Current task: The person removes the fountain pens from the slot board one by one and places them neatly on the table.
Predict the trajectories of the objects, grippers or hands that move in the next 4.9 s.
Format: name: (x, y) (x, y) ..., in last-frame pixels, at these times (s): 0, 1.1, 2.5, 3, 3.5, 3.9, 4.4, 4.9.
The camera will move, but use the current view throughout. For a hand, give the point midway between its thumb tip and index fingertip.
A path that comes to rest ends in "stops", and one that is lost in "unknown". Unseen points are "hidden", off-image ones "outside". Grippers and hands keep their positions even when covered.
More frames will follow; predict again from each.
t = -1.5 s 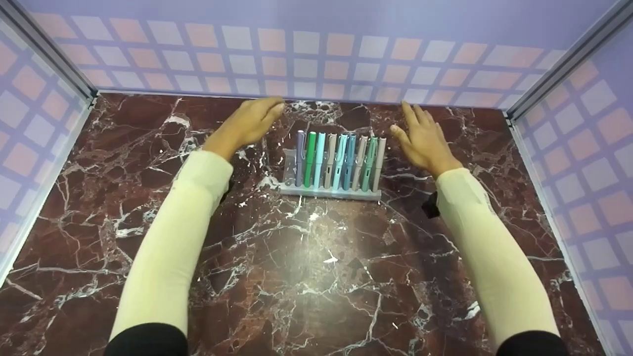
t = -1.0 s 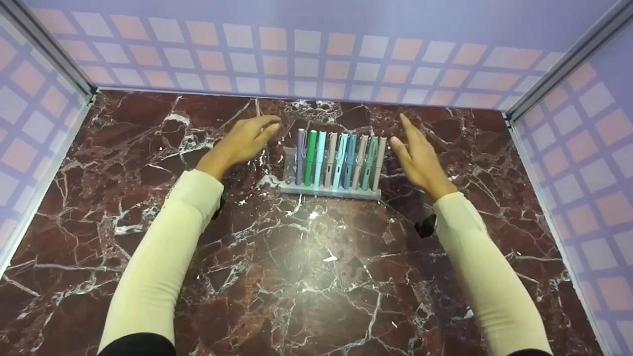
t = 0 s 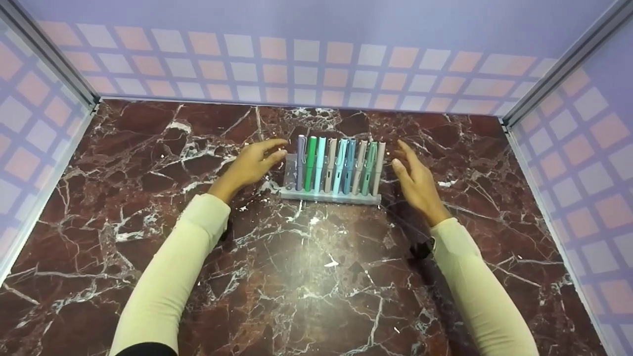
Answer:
right hand: (393, 146) (387, 168) (374, 183) stops

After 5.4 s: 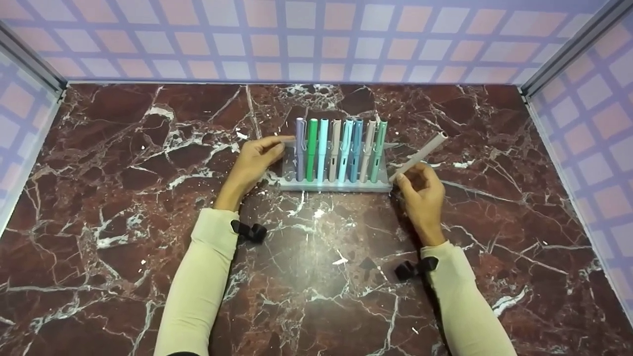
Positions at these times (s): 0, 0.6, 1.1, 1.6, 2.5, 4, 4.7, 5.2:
pale beige fountain pen: (416, 158) (419, 167) (413, 166) (408, 167) (394, 175) (376, 190) (363, 201) (354, 207)
right hand: (398, 169) (399, 175) (393, 171) (391, 172) (381, 178) (370, 184) (359, 193) (349, 198)

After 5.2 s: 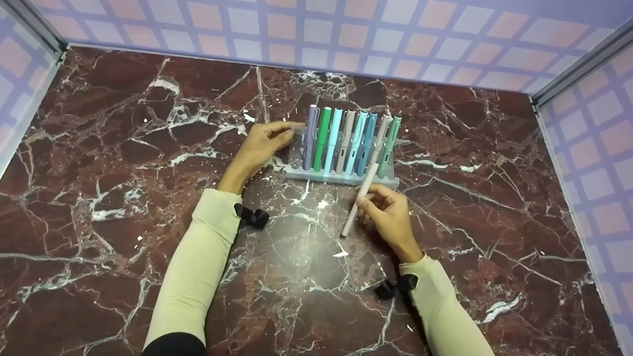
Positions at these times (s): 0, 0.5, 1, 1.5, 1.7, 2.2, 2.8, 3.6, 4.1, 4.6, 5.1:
pale beige fountain pen: (359, 201) (340, 210) (321, 213) (307, 216) (303, 214) (289, 212) (284, 215) (285, 221) (278, 220) stops
right hand: (354, 192) (336, 200) (317, 205) (303, 206) (298, 205) (287, 204) stops

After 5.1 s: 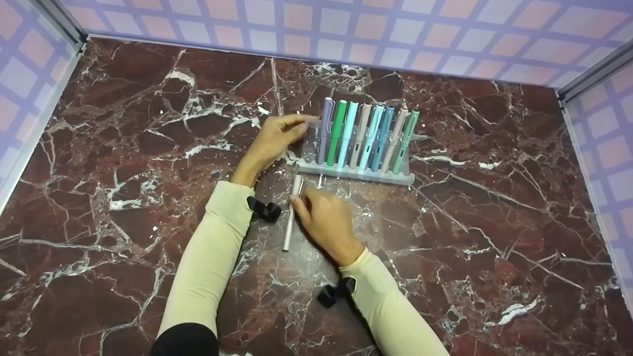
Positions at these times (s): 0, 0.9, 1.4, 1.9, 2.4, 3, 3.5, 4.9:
sage green fountain pen: (405, 142) (405, 142) (405, 142) (405, 142) (405, 142) (405, 142) (405, 142) (421, 143)
right hand: (295, 201) (328, 184) (382, 165) (407, 156) (393, 154) (392, 156) (393, 156) (403, 150)

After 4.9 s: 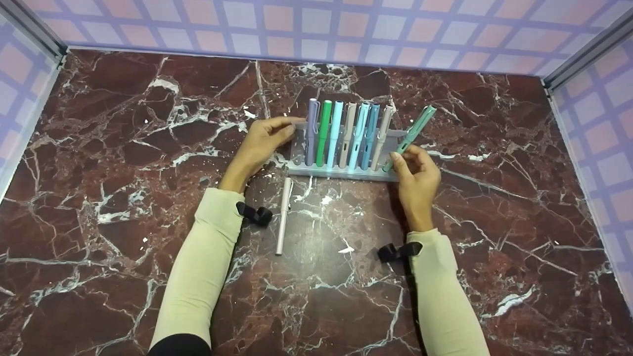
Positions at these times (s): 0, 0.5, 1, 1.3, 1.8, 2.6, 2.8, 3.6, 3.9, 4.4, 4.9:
sage green fountain pen: (408, 138) (408, 139) (407, 140) (408, 141) (406, 143) (396, 147) (392, 149) (366, 161) (362, 163) (348, 171) (340, 176)
right hand: (392, 147) (391, 149) (392, 150) (393, 151) (392, 152) (383, 158) (381, 159) (358, 170) (353, 172) (339, 180) (332, 185)

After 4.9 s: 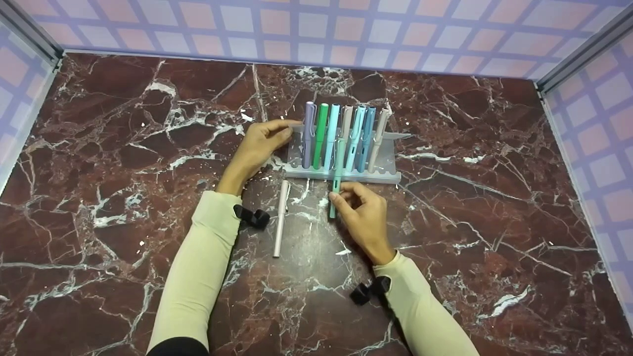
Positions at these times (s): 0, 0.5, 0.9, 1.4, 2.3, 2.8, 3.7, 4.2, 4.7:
sage green fountain pen: (337, 178) (325, 190) (323, 192) (323, 195) (318, 207) (312, 216) (299, 220) stops
right hand: (329, 188) (319, 200) (318, 202) (318, 204) (322, 214) (314, 220) (300, 227) stops

